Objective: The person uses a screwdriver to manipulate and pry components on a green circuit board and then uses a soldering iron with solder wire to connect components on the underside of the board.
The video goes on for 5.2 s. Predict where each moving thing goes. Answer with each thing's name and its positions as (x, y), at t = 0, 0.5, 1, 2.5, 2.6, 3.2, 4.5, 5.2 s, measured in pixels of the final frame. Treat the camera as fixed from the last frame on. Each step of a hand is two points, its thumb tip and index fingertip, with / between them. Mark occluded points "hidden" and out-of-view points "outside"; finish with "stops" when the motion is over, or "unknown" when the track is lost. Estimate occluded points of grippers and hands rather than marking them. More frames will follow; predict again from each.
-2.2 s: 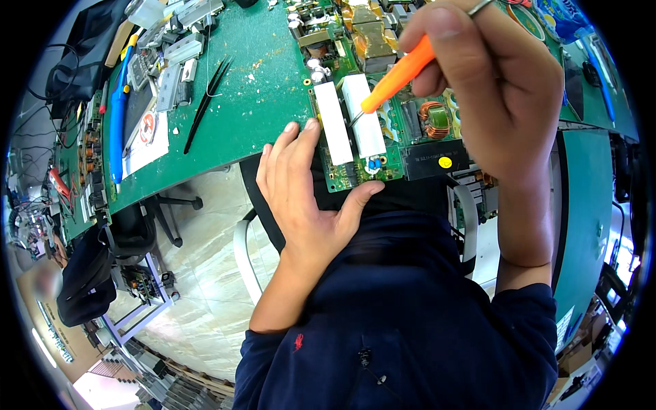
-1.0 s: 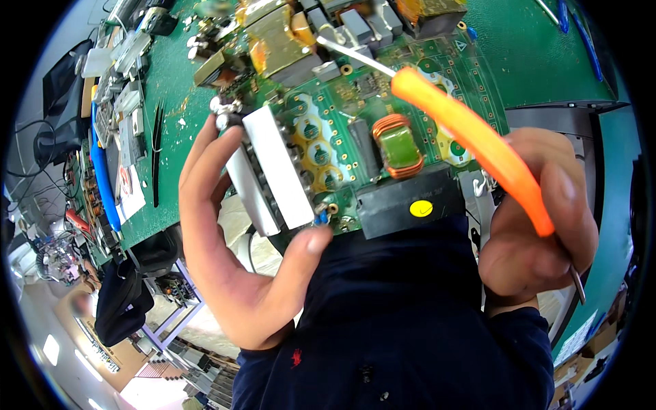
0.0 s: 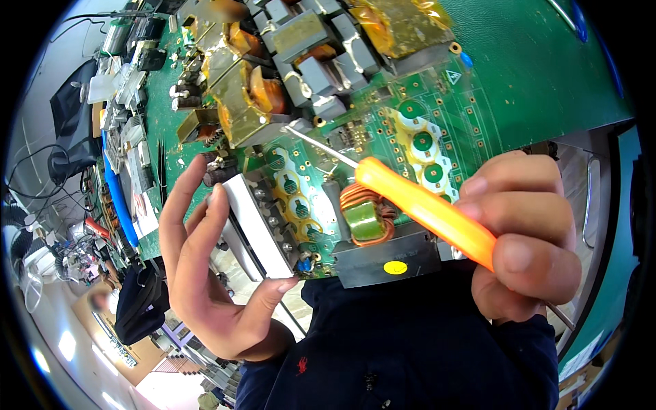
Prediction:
orange-handled screwdriver: (430, 210) (592, 210) (417, 250) hidden outside (390, 204) (333, 356) (312, 359)
green circuit board: (333, 128) (273, 154) (276, 147) (184, 53) (214, 73) (294, 140) (302, 133) (302, 133)
finned aluminum heat sink: (258, 225) (282, 217) (285, 207) (147, 173) (186, 168) (295, 184) (300, 179) (300, 179)
left hand: (301, 279)/(214, 182) (342, 303)/(229, 225) (290, 246)/(268, 244) (274, 342)/(237, 282) (278, 336)/(246, 284) (300, 263)/(322, 255) (295, 287)/(294, 279) (311, 312)/(291, 304)
right hand: (502, 344)/(501, 252) (565, 336)/(605, 285) (380, 275)/(386, 266) (351, 345)/(198, 392) (369, 305)/(266, 338) (376, 240)/(359, 237) (337, 408)/(338, 385) outside/(303, 388)

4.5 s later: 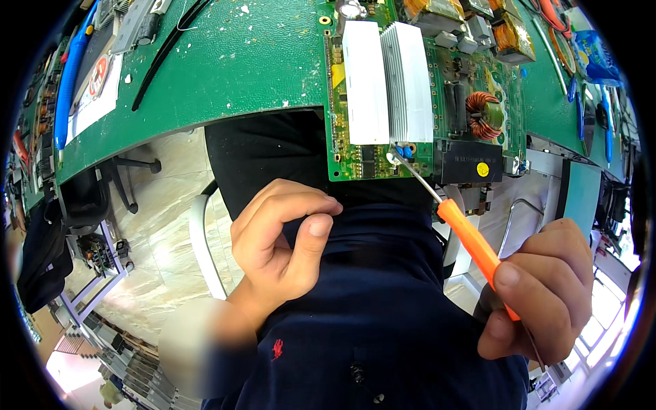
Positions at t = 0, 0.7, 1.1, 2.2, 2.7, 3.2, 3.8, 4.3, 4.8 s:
orange-handled screwdriver: (477, 248) (471, 249) (485, 229) (388, 263) (330, 228) (276, 217) (271, 213) (318, 242) (322, 244)
left hand: (330, 213)/(326, 205) (355, 246)/(340, 229) (347, 200)/(336, 193) (363, 265)/(346, 249) (327, 344)/(292, 283) (195, 328)/(217, 240) (168, 314)/(203, 221) (260, 408)/(253, 282) (302, 325)/(298, 272)
right hand: (484, 321)/(500, 272) (490, 321)/(498, 276) (512, 313)/(519, 252) (334, 312)/(385, 269) (312, 289)/(301, 252) (447, 146)/(444, 99) (423, 142)/(426, 92) (422, 141)/(424, 95) (429, 137)/(427, 97)

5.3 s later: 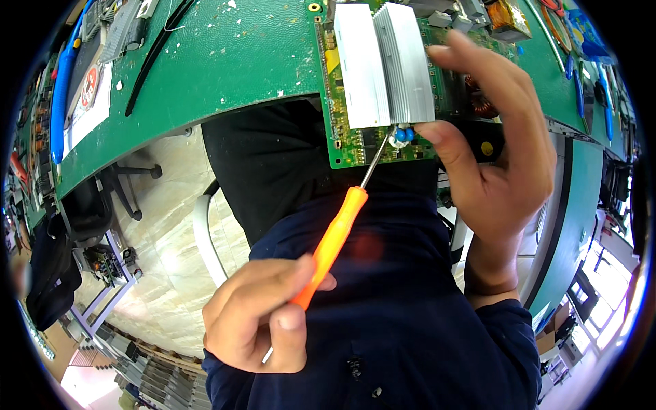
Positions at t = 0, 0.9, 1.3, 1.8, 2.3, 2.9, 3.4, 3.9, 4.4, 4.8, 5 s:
orange-handled screwdriver: (330, 244) (346, 231) (344, 230) (337, 231) (350, 240) (349, 235) (349, 264) (343, 247) (348, 220) stops
left hand: (292, 300)/(301, 258) (319, 289)/(336, 245) (320, 287)/(333, 243) (314, 300)/(323, 248) (328, 304)/(340, 255) (324, 288)/(336, 244) (358, 373)/(341, 258) (340, 288)/(356, 255) (358, 232)/(359, 257) (357, 238)/(348, 256) (355, 235)/(347, 252)
right hand: (420, 114)/(444, 41) (429, 117)/(443, 70) (439, 119)/(454, 76) (439, 120)/(454, 79) (436, 120)/(451, 82) (458, 146)/(470, 97) (338, 280)/(335, 232) (344, 268)/(342, 229) (458, 173)/(524, 92) (449, 159)/(498, 84) (448, 157)/(498, 83)

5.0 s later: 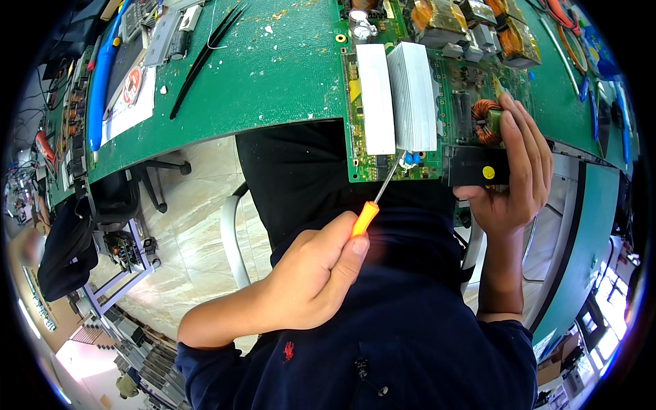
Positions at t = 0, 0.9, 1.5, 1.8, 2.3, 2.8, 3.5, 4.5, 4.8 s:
orange-handled screwdriver: (361, 224) (368, 228) (374, 229) (374, 226) (376, 230) (390, 251) (296, 239) (315, 221) (309, 217)
finned aluminum heat sink: (413, 96) (413, 96) (413, 96) (413, 96) (413, 96) (413, 96) (415, 88) (426, 96) (424, 98)
left hand: (365, 242)/(358, 256) (374, 246)/(368, 263) (379, 242)/(379, 264) (379, 239)/(377, 260) (382, 244)/(381, 267) (417, 273)/(430, 250) (318, 259)/(327, 255) (332, 236)/(345, 233) (324, 229)/(339, 227)
right hand: (452, 179)/(500, 110) (452, 180)/(501, 109) (453, 185)/(505, 108) (453, 179)/(502, 106) (453, 177)/(501, 108) (456, 175)/(501, 106) (444, 170)/(423, 124) (444, 175)/(449, 126) (438, 190)/(468, 94)

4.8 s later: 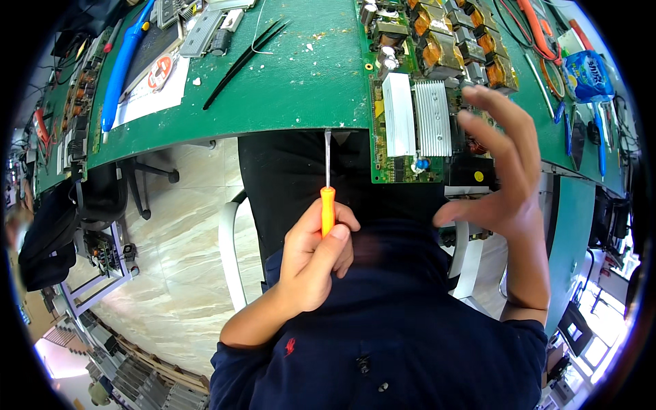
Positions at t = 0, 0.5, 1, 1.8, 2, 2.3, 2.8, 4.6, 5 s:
orange-handled screwdriver: (328, 213) (324, 197) (342, 192) (344, 186) (345, 185) (339, 184) (338, 187) (323, 182) (330, 179)
left hand: (343, 224)/(354, 224) (339, 204)/(349, 205) (356, 201)/(366, 205) (361, 195)/(361, 203) (360, 195)/(362, 205) (356, 195)/(356, 206) (365, 200)/(352, 203) (361, 198)/(338, 194) (367, 194)/(345, 190)
right hand: (439, 191)/(466, 117) (451, 167)/(450, 94) (455, 158)/(452, 89) (446, 169)/(454, 93) (448, 169)/(455, 95) (453, 169)/(457, 96) (457, 175)/(460, 99) (443, 181)/(439, 90) (433, 180)/(438, 87)

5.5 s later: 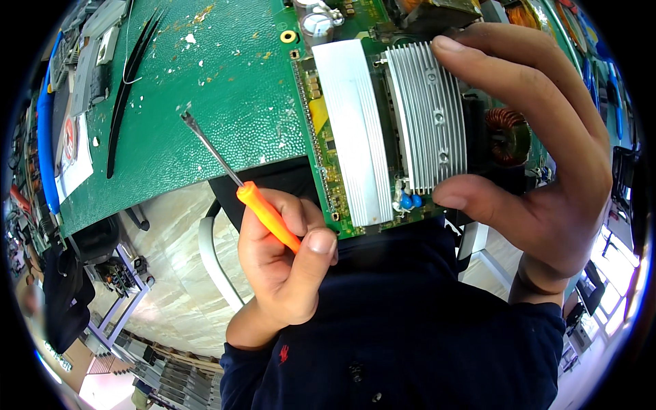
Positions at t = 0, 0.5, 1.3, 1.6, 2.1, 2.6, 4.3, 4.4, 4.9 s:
orange-handled screwdriver: (269, 217) (269, 217) (257, 214) (251, 238) (80, 212) (137, 219) hidden (145, 235) (152, 249)
green circuit board: (441, 41) (435, 56) (406, 77) (416, 67) (458, 36) stops
left hand: (326, 228)/(293, 222) (319, 232)/(289, 219) (302, 244)/(272, 192) (319, 250)/(259, 233) (177, 206)/(155, 185) (130, 227)/(163, 201) unknown
right hand: (446, 212)/(446, 58) (434, 217)/(443, 59) (452, 214)/(442, 56) (448, 225)/(440, 65) (462, 239)/(480, 67) (473, 213)/(504, 57) (460, 182)/(469, 66) (460, 181)/(469, 64) (476, 166)/(488, 55)

